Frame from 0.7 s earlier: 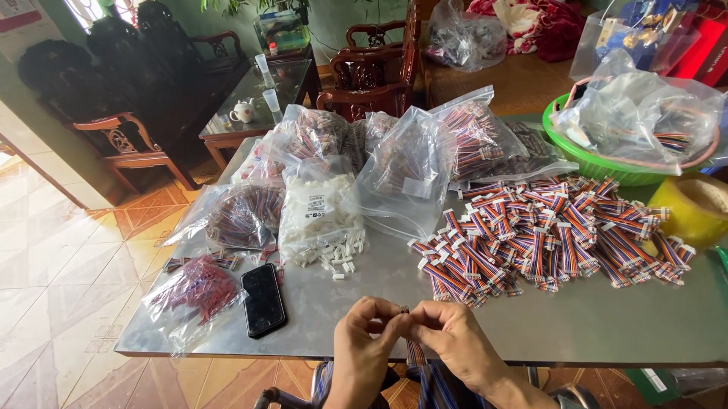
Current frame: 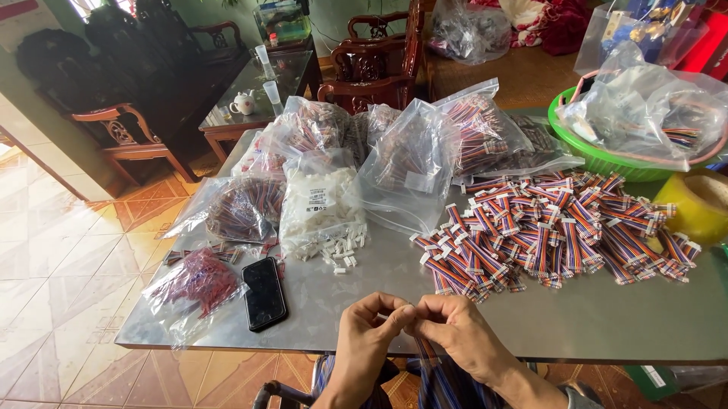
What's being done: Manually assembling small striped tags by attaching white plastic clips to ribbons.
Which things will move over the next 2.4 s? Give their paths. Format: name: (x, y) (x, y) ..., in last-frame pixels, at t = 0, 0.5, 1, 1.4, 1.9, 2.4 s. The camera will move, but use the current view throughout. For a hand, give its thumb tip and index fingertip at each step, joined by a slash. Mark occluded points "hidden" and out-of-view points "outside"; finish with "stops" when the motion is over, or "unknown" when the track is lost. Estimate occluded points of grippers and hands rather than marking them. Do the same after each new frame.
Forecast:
striped ribbon cable: (420, 336) (398, 315) (408, 303) (412, 301) (412, 302) (414, 307)
small white plastic clip: (339, 270) (339, 270) (331, 280) (391, 294) (399, 298) (402, 303)
left hand: (415, 308)/(409, 314) (393, 297)/(392, 300) (342, 279)/(340, 279) (386, 294)/(393, 286) (394, 296)/(400, 288) (398, 302)/(405, 294)
right hand: (404, 323)/(408, 332) (395, 306)/(399, 315) (403, 304)/(406, 312) (410, 303)/(407, 308) (411, 304)/(412, 312) (413, 306)/(416, 321)

